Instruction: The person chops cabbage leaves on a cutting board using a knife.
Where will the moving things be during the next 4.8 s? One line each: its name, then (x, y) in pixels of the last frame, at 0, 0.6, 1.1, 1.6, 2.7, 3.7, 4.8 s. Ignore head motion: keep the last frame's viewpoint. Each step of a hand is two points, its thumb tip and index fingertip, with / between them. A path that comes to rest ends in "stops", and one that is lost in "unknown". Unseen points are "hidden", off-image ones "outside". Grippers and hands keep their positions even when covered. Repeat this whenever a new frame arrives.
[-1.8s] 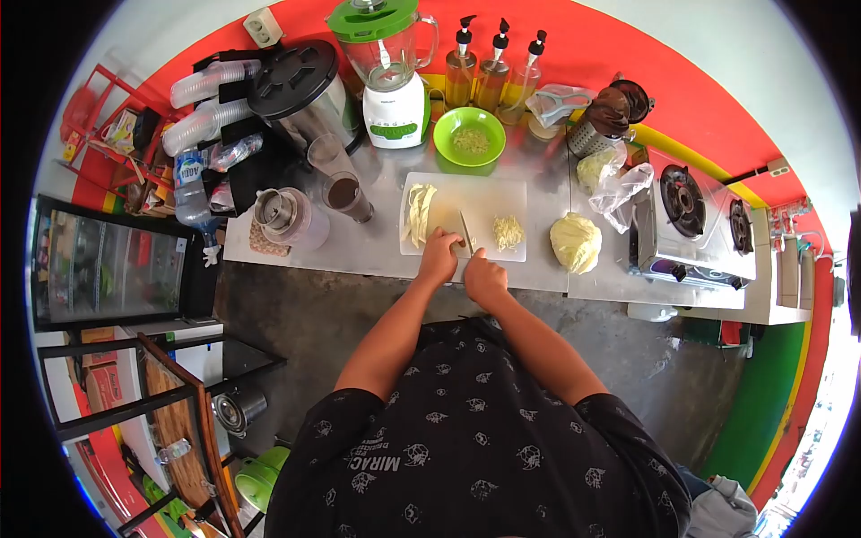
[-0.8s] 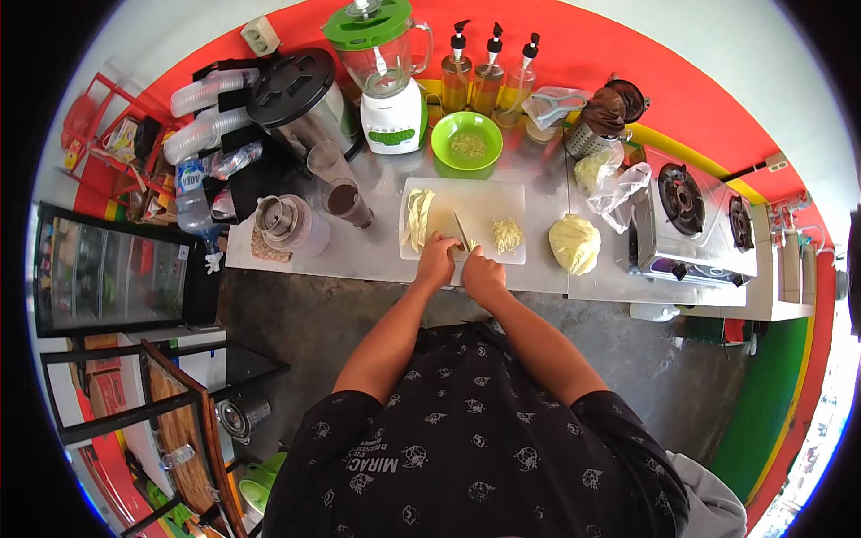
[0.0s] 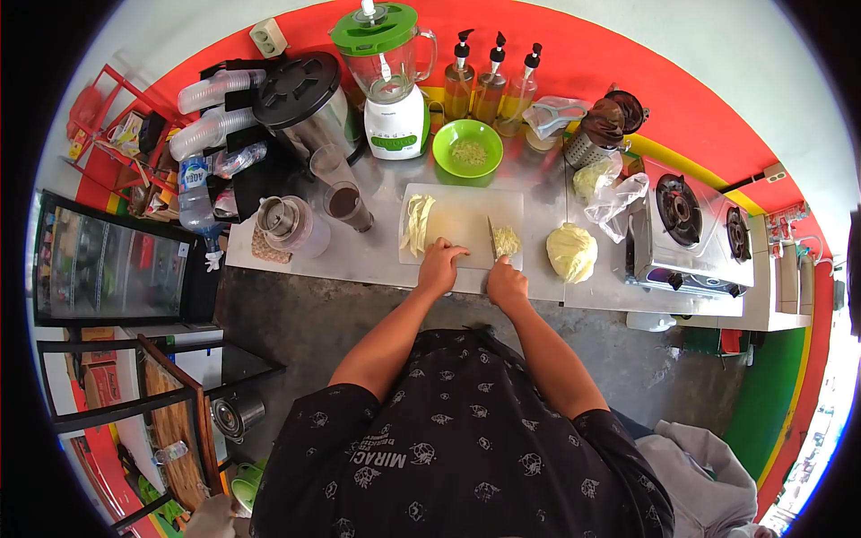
kitchen knife: (494, 243) (474, 242) (471, 241) (467, 242) (461, 244) (493, 231) (492, 251)
right hand: (496, 271)/(505, 264) (486, 267)/(490, 260) (490, 261)/(492, 249) (485, 257)/(483, 246) (482, 260)/(480, 249) (504, 260)/(509, 249) (501, 275)/(508, 267)

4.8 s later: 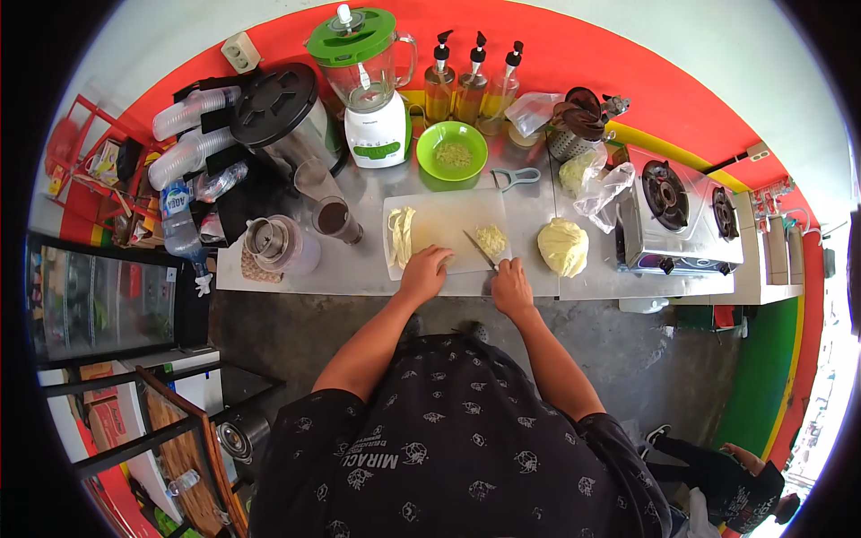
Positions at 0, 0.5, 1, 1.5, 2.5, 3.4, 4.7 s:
kitchen knife: (484, 253) (474, 250) (465, 256) (462, 248) (461, 254) (458, 251) (454, 252)
right hand: (496, 276)/(501, 267) (478, 274)/(490, 269) (474, 281)/(478, 270) (471, 276)/(477, 264) (468, 279)/(474, 269) stops

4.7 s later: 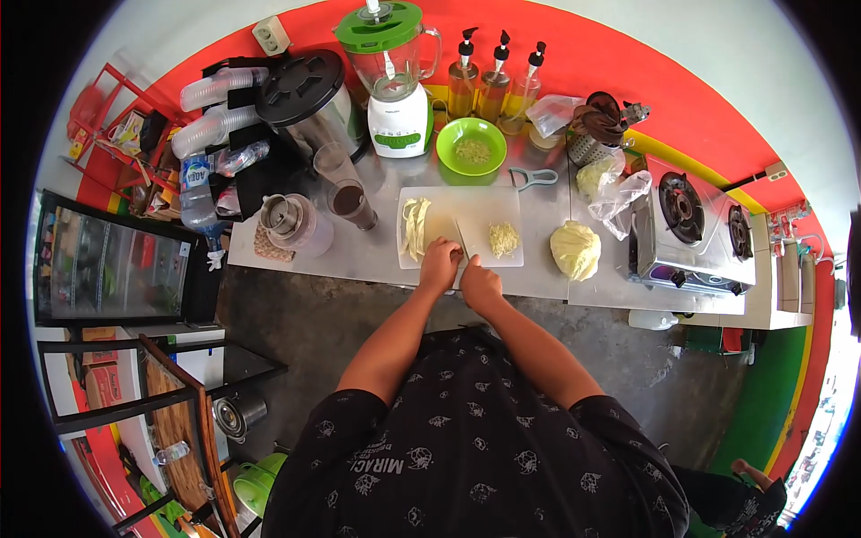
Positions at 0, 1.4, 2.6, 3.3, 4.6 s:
kitchen knife: (465, 246) (519, 249) (494, 258) (499, 260) (487, 255)
bunch of cabbage leaf strips: (420, 226) (420, 226) (432, 225) (442, 236) (477, 254)
left hand: (459, 252)/(459, 249) (427, 252)/(414, 223) (430, 251)/(428, 239) (464, 257)/(470, 247) (480, 260)/(484, 259)
right hand: (470, 275)/(478, 264) (518, 276)/(525, 268) (497, 279)/(509, 281) (503, 284)/(515, 283) (491, 271)/(497, 269)

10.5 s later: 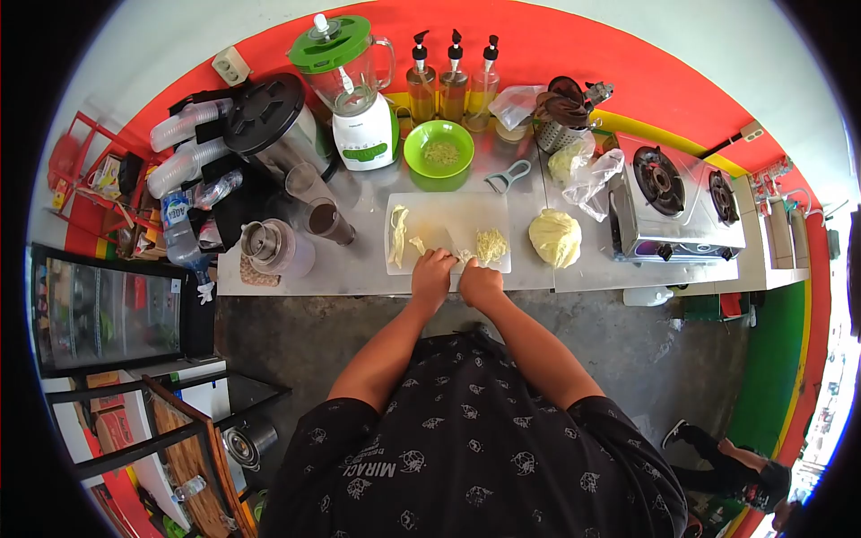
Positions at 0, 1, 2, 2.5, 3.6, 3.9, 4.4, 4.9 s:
kitchen knife: (457, 252) (476, 251) (457, 253) (456, 252) stops

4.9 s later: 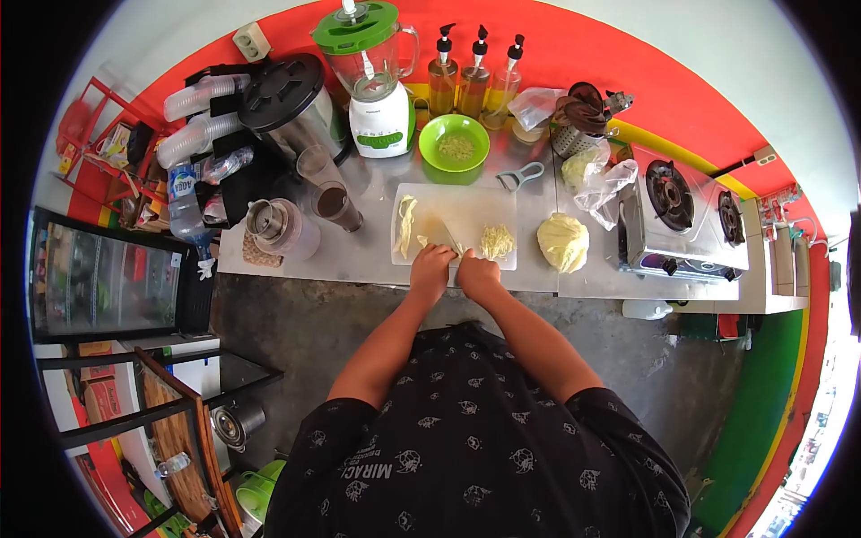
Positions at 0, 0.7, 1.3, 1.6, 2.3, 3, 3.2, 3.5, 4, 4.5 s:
left hand: (445, 259)/(454, 254) (445, 257)/(452, 254) (445, 256)/(451, 253) (449, 253)/(453, 250) (463, 253)/(465, 251) (458, 251)/(461, 250) (458, 252)/(460, 251) (460, 249)/(460, 251) (454, 252)/(460, 253) (453, 254)/(459, 255)

